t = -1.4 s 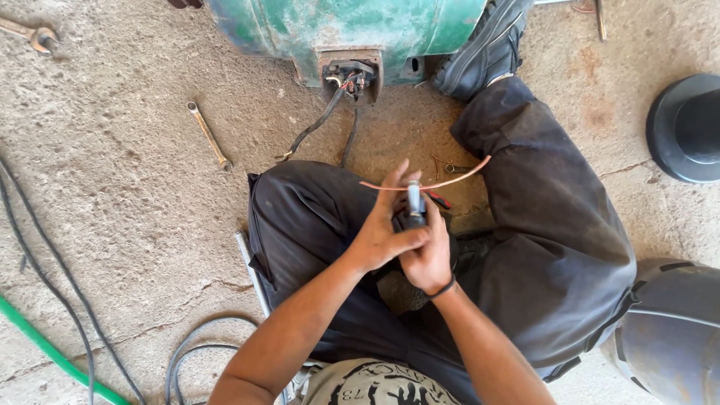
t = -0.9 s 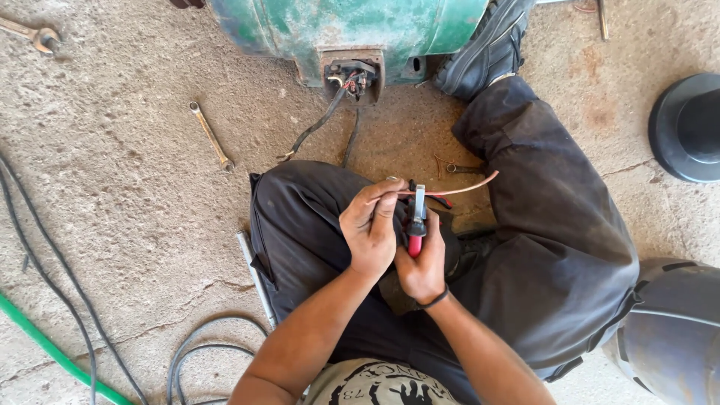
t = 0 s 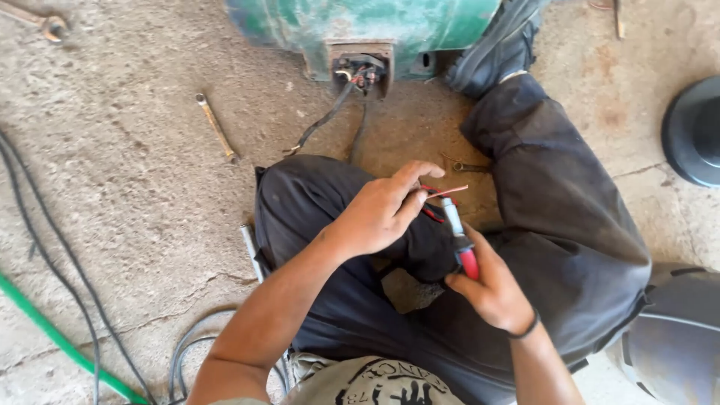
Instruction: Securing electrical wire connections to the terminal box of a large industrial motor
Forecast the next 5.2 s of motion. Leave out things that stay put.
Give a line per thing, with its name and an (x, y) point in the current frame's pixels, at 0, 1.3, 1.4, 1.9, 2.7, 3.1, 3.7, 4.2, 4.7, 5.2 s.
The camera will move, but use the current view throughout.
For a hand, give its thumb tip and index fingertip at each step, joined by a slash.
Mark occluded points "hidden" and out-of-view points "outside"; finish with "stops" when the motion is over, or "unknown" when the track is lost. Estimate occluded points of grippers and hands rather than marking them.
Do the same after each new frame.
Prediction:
short insulated copper wire: (436, 195) (440, 191) (432, 189) (387, 178) (379, 170) (389, 176) (412, 179) (441, 191) (445, 199) (439, 200)
red and black combination pliers: (461, 242) (432, 233) (425, 230) (404, 209) (388, 206) (395, 212) (402, 219) (423, 231) (429, 239) (431, 240)
red and black diagonal cutters: (429, 202) (429, 202) (429, 202) (429, 202) (425, 195) (421, 184) (465, 187) (474, 198) (473, 199) (468, 202)
left hand: (419, 199)/(434, 169) (419, 203)/(436, 182) (415, 198)/(427, 174) (436, 221)/(424, 178) (415, 215)/(412, 212) (420, 223)/(416, 218) (424, 238)/(423, 237) (443, 255)/(444, 255) (449, 264)/(449, 264) (453, 263)/(453, 265)
right hand: (453, 285)/(457, 228) (413, 270)/(413, 235) (412, 268)/(412, 242) (389, 227)/(408, 195) (422, 211)/(438, 191) (420, 201)/(437, 192) (437, 212)/(442, 207) (462, 209)/(477, 174) (471, 196)/(476, 166) (468, 197)/(469, 179)

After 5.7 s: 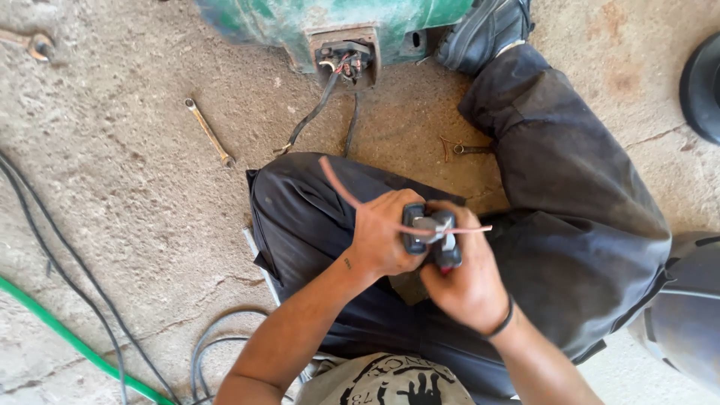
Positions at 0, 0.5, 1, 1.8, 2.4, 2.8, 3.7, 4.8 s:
short insulated copper wire: (394, 225) (390, 285) (392, 298) (411, 251) (436, 222) (438, 235) (436, 267) (458, 350)
red and black combination pliers: (414, 230) (423, 257) (423, 266) (429, 271) (428, 265) (438, 279) (416, 308) (444, 384)
red and black diagonal cutters: (446, 240) (453, 275) (459, 280) (467, 295) (456, 232) (461, 242) (475, 259) (491, 348)
left hand: (436, 235)/(425, 212) (457, 261)/(433, 230) (459, 278)/(430, 240) (433, 288)/(425, 248) (447, 286)/(442, 272) (459, 304)/(454, 287) (416, 338)/(428, 320) outside/(458, 404)
right hand: (433, 264)/(434, 204) (431, 274)/(454, 232) (447, 282)/(453, 246) (468, 334)/(443, 262) (457, 240)/(467, 208) (467, 240)/(468, 220) (481, 226)/(482, 227) (449, 350)/(474, 327)

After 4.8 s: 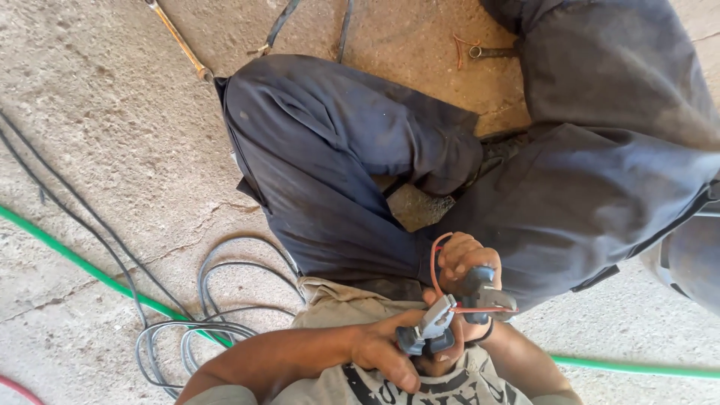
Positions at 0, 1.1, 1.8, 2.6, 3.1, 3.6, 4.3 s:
short insulated copper wire: (442, 298) (428, 258) (416, 299) (435, 338) (436, 327) (346, 253) (399, 196)
red and black combination pliers: (425, 335) (405, 296) (398, 333) (407, 357) (404, 339) (358, 296) (395, 238)
red and black diagonal cutters: (479, 292) (449, 245) (446, 295) (478, 334) (488, 330) (634, 342) (450, 125)
left hand: (406, 378)/(439, 355) (397, 333)/(419, 308) (388, 372)/(417, 345) (395, 382)/(438, 352) (395, 372)/(430, 338) (372, 333)/(378, 302) (404, 267)/(417, 233)
right hand: (433, 296)/(462, 273) (437, 232)/(447, 213) (423, 282)/(429, 265) (438, 341)/(455, 321) (443, 338)/(457, 311) (613, 353)/(616, 311) (445, 145)/(454, 116)

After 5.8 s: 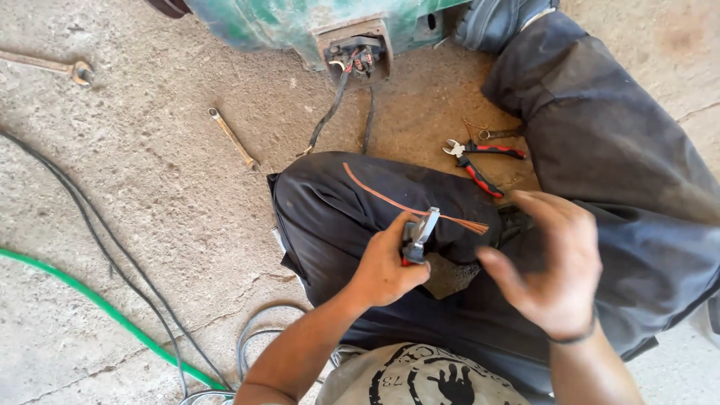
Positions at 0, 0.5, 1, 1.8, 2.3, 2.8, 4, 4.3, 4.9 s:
short insulated copper wire: (411, 209) (409, 210) (414, 212) (399, 225) (395, 226) (397, 224) (415, 214) (412, 211) (412, 207)
red and black combination pliers: (416, 243) (395, 243) (401, 244) (412, 243) (411, 247) (411, 250) (397, 240) stops
left hand: (422, 269)/(425, 238) (415, 268)/(421, 216) (410, 269)/(420, 214) (412, 261)/(412, 189) (412, 260)/(422, 205) (417, 262)/(425, 226) (403, 261)/(410, 212) (403, 261)/(413, 217) (406, 256)/(415, 219)
right hand: (478, 251)/(517, 198) (448, 223)/(452, 224) (453, 223)/(457, 224) (443, 229)/(445, 244) (440, 229)/(440, 242) (442, 229)/(442, 241) (442, 225)/(443, 231) (443, 225)/(443, 230) (442, 221)/(444, 224)

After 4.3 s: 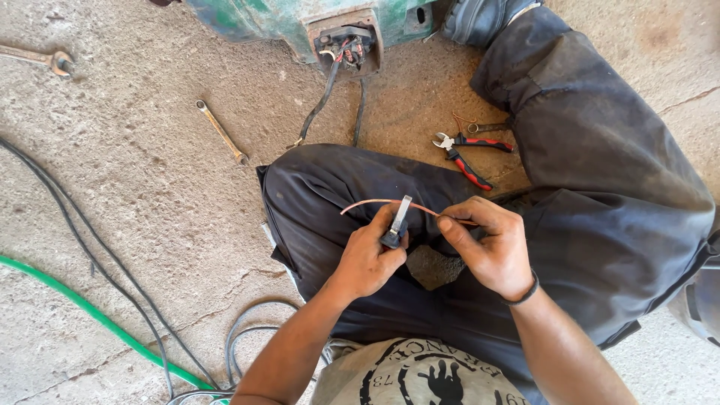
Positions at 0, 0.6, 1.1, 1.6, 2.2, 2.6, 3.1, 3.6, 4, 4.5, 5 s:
short insulated copper wire: (411, 205) (410, 201) (409, 199) (404, 199) (377, 172) (384, 171) (408, 180) (413, 187) (413, 197) (431, 322) (452, 339)
red and black combination pliers: (395, 233) (395, 230) (394, 229) (391, 229) (363, 208) (370, 210) (390, 226) (397, 230) (397, 233) (406, 285) (420, 302)
red and black diagonal cutters: (456, 146) (456, 146) (456, 146) (456, 146) (441, 143) (470, 142) (428, 181) (424, 183) (423, 197) (440, 303) (456, 313)
left hand: (401, 256)/(411, 211) (403, 250)/(413, 213) (407, 249)/(414, 213) (411, 241)/(414, 225) (387, 221)/(390, 201) (391, 223)/(394, 203) (409, 246)/(417, 222) (416, 251)/(423, 229) (415, 245)/(415, 225) (432, 275)/(424, 251) (450, 291)/(439, 267)
right hand: (442, 219)/(443, 224) (441, 215)/(443, 219) (441, 216)/(443, 219) (439, 216)/(442, 218) (451, 172)/(464, 139) (460, 175)/(457, 153) (431, 188)/(426, 145) (405, 174)/(426, 150) (417, 197)/(421, 165) (422, 305)/(438, 243) (424, 284)/(451, 257)

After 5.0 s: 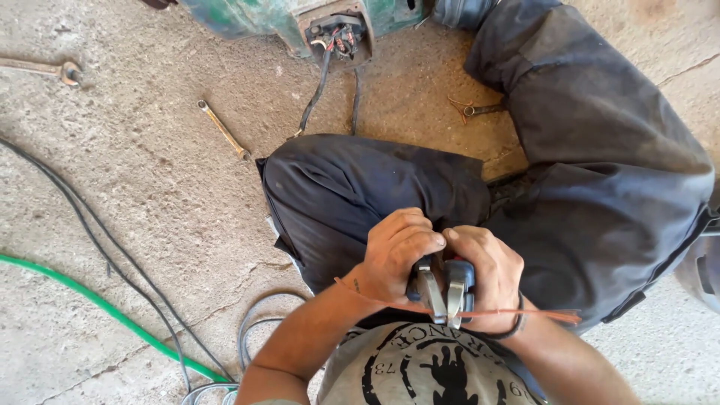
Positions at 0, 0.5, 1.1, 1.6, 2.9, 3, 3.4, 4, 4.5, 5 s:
short insulated copper wire: (456, 314) (451, 251) (445, 292) (460, 334) (453, 381) (453, 379) (436, 369) (436, 363) (364, 262) (424, 251)
red and black combination pliers: (423, 279) (418, 280) (412, 323) (423, 362) (397, 382) (396, 382) (384, 380) (387, 374) (343, 300) (396, 278)
red and black diagonal cutters: (459, 288) (457, 224) (448, 285) (460, 305) (467, 357) (468, 356) (478, 351) (495, 355) (681, 376) (613, 358)
left hand: (453, 268)/(439, 244) (428, 299)/(445, 258) (438, 347)/(436, 323) (440, 398)/(449, 355) outside/(428, 380) outside/(427, 378) outside/(408, 364) outside/(409, 356) (366, 321)/(364, 296) (407, 294)/(416, 270)
right hand: (428, 264)/(451, 234) (448, 195)/(464, 176) (436, 299)/(444, 277) (427, 306)/(445, 301) (434, 361)/(450, 345) (434, 367)/(450, 346) (440, 363)/(457, 342) (458, 363)/(474, 342) (626, 381)/(634, 344) (602, 362)/(598, 332)

